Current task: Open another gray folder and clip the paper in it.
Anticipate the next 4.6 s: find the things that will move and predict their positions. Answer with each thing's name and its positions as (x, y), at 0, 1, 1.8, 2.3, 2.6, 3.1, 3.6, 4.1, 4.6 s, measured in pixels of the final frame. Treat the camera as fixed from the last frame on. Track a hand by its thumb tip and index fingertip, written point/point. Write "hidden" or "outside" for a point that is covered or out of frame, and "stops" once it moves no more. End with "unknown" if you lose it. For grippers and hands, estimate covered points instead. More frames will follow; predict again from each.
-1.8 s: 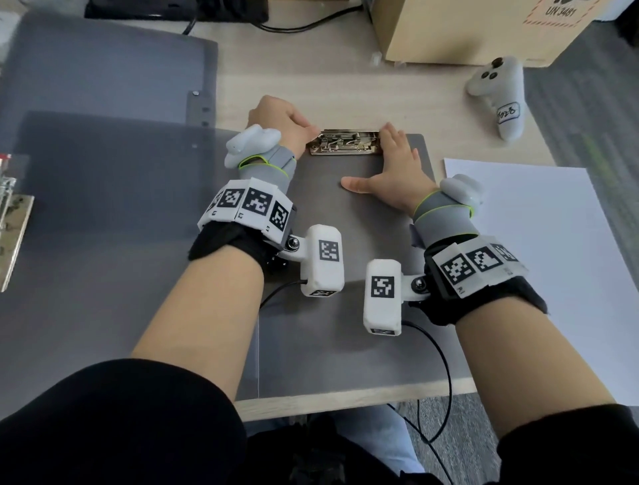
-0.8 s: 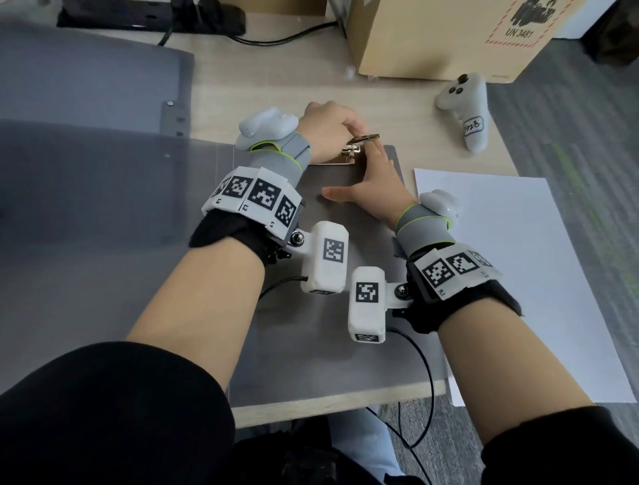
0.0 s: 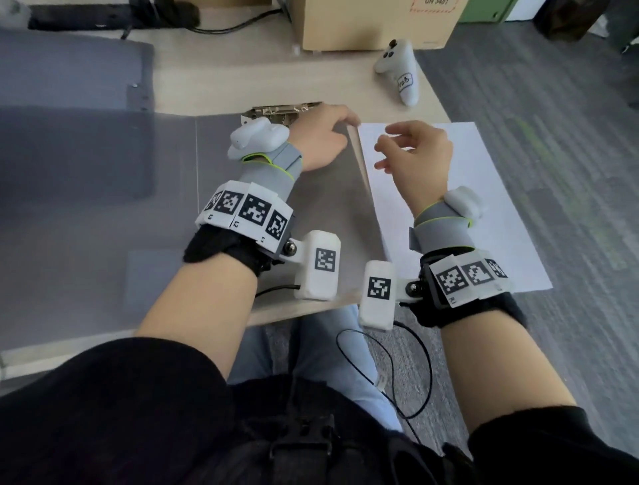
white paper sheets: (454, 195) (441, 192) (437, 175) (443, 172) (447, 172) (451, 177) (453, 128) (395, 89) (323, 105)
left hand: (333, 139)/(357, 121) (416, 203)/(428, 199) (425, 181)/(435, 196) (435, 176)/(442, 192) (434, 176)/(449, 189) (436, 183)/(447, 193) (467, 160)/(483, 171) (289, 77)/(309, 56) (210, 81)/(221, 92)
right hand: (383, 138)/(382, 133) (488, 218)/(513, 194) (427, 201)/(449, 180) (440, 199)/(459, 179) (444, 198)/(462, 177) (496, 210)/(491, 177) (491, 210)/(511, 189) (439, 166)/(449, 139) (403, 135)/(430, 99)

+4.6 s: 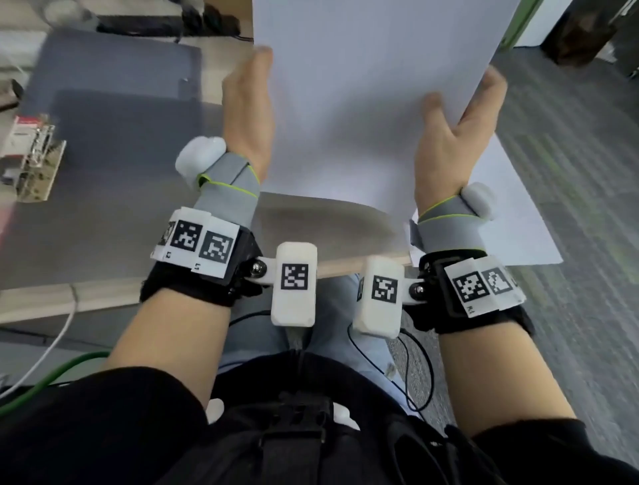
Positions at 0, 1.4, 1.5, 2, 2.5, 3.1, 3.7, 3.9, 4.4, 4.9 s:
white paper sheets: (359, 85) (314, 177) (313, 176) (313, 176) (316, 179) (315, 180) (312, 186) (315, 186) (315, 180) (320, 184)
left hand: (271, 56)/(281, 64) (242, 176)/(237, 165) (240, 173)/(243, 169) (255, 174)/(256, 164) (276, 143)/(276, 142) (273, 123)/(286, 115) (269, 113)/(277, 112) (269, 114)/(274, 112) (271, 125)/(274, 112) (267, 123)/(269, 112)
right hand: (430, 106)/(454, 76) (376, 163)/(376, 147) (376, 162)/(376, 151) (375, 161)/(379, 150) (372, 156)/(372, 145) (333, 125)/(336, 120) (295, 73)/(284, 93) (275, 72)/(277, 93) (281, 102)/(291, 84) (299, 97)/(306, 91)

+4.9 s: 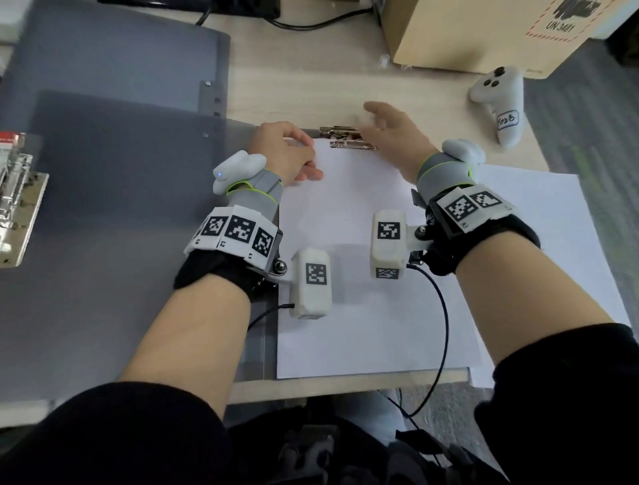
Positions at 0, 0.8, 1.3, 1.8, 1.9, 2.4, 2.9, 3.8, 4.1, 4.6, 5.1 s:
gray folder with metal clips: (268, 235) (268, 235) (268, 235) (268, 235) (268, 235) (268, 235) (268, 235) (268, 235) (236, 261) (309, 236) (332, 229)
white paper sheets: (364, 245) (430, 251) stops
white paper sheets: (554, 250) (554, 250) (513, 258) (531, 243) (555, 224) outside (541, 147) (245, 163) (223, 213) (240, 215) (234, 215)
left hand: (308, 157)/(313, 147) (455, 263)/(433, 239) (472, 294)/(468, 309) (473, 286)/(472, 275) (481, 282)/(475, 246) (509, 217)/(511, 197) (373, 220)/(405, 178) (6, 224)/(49, 221) (8, 278)/(8, 230) (64, 268)/(64, 227) (100, 273)/(102, 234)
right hand: (351, 125)/(358, 112) (479, 254)/(472, 237) (547, 302)/(608, 294) (617, 312)/(631, 320) outside outside (541, 274)/(578, 274) (300, 224)/(307, 203) (261, 239)/(269, 228) (288, 238)/(288, 236) (282, 224)/(287, 232)

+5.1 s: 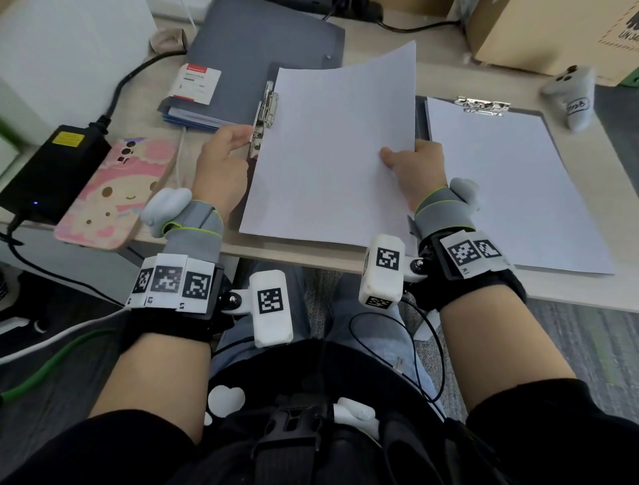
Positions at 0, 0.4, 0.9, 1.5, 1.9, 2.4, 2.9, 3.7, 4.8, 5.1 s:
gray folder with metal clips: (414, 170) (417, 172) (416, 171) (414, 165) (417, 165) (415, 166) (415, 165) (418, 165) (426, 156) (507, 129)
white paper sheets: (334, 152) (335, 151) (330, 150) (327, 156) (335, 154) (328, 154) (329, 154) (334, 154) (396, 97) hidden
left hand: (248, 161)/(255, 133) (239, 173)/(254, 136) (248, 178)/(257, 136) (247, 137)/(249, 118) (293, 120)/(285, 111) (253, 130)/(259, 106) (251, 111)/(257, 152) (260, 150)/(261, 152) (354, 49)/(385, 68) (483, 124)/(501, 83)
right hand: (380, 151)/(386, 153) (380, 149)/(381, 150) (366, 153)/(380, 148) (352, 165)/(395, 140) (350, 167)/(410, 136) (351, 165)/(392, 157) (353, 168)/(390, 157) (350, 191)/(389, 157) (388, 210)/(396, 132) (492, 177)/(461, 141)

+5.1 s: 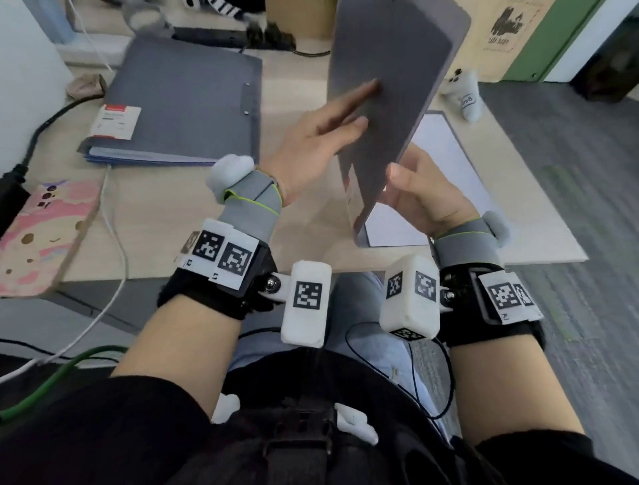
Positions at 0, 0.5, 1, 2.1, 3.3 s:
gray folder with metal clips: (394, 125) (429, 156) (409, 168) (299, 115) (175, 89)
left hand: (361, 122)/(371, 87) (385, 176)/(397, 163) (372, 184)/(341, 185) (231, 124)/(228, 133) (100, 97)/(90, 86)
right hand: (364, 163)/(356, 140) (531, 154)/(527, 144) (490, 202)/(516, 195) (357, 151)/(369, 145) (219, 120)/(234, 116)

